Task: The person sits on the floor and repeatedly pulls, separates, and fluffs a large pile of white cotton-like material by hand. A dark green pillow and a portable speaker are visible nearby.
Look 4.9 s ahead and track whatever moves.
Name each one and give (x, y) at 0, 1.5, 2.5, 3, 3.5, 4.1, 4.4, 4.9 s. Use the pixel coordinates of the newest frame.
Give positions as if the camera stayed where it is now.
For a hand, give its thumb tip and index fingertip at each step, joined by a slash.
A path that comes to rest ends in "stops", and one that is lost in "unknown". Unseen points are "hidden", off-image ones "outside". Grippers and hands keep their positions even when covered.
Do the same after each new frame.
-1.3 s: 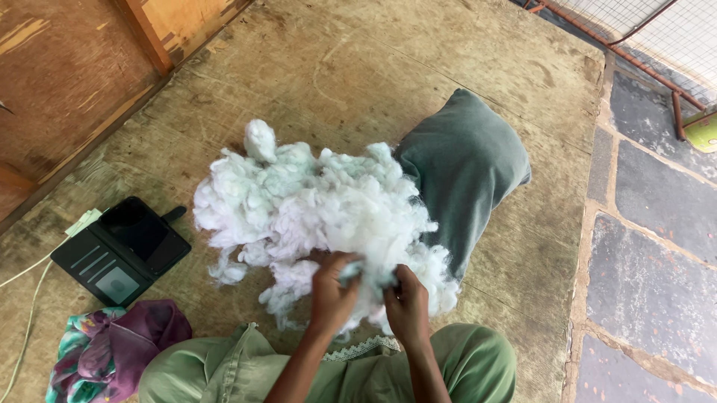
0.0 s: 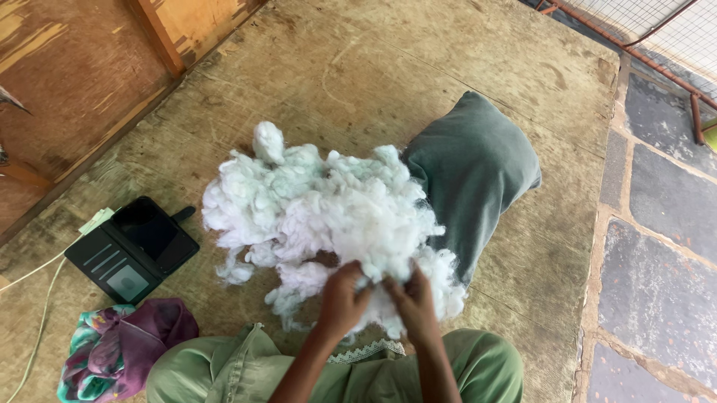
white cotton stuffing: (370, 237) (370, 248) (375, 249) (381, 246) (381, 241) (379, 247) (385, 243) (385, 246)
left hand: (378, 279)/(376, 279) (346, 269)/(347, 257) (339, 256)/(341, 245) (361, 270)/(369, 258) (385, 283)/(385, 276) (329, 251)/(329, 243) (384, 286)/(387, 280) (369, 275)/(368, 260)
right hand: (394, 277)/(401, 259) (387, 294)/(396, 276) (418, 271)/(410, 272) (396, 288)/(408, 268) (394, 277)/(395, 272) (429, 286)/(421, 279) (393, 300)/(403, 279) (421, 279)/(430, 270)

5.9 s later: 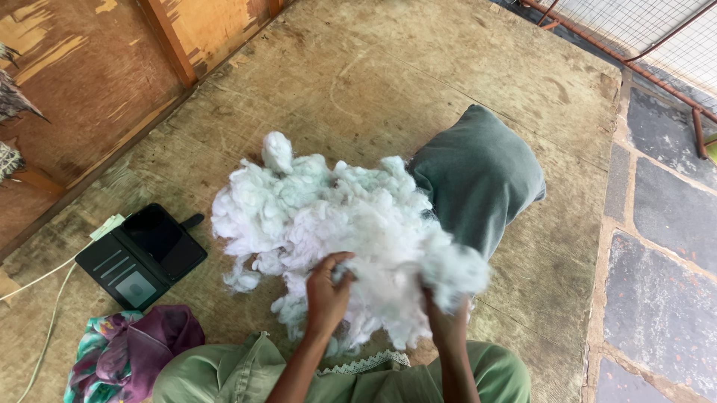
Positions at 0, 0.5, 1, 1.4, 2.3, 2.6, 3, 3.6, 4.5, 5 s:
white cotton stuffing: (392, 260) (392, 254) (397, 249) (396, 246) (382, 248) (398, 245) (385, 248) (389, 246) (386, 250) (391, 248)
left hand: (349, 277)/(352, 257) (367, 278)/(362, 253) (380, 294)/(372, 256) (376, 277)/(379, 256) (350, 265)/(350, 256) (392, 278)/(384, 252) (336, 264)/(338, 251) (354, 273)/(354, 254) (335, 264)/(336, 247) (365, 288)/(368, 279)
right hand: (416, 286)/(419, 289) (404, 281)/(404, 284) (399, 291)/(412, 281) (422, 278)/(436, 269) (458, 261)/(456, 263) (405, 285)/(404, 289) (423, 270)/(422, 267) (401, 271)/(403, 269) (416, 284)/(415, 277) (395, 283)/(393, 281)

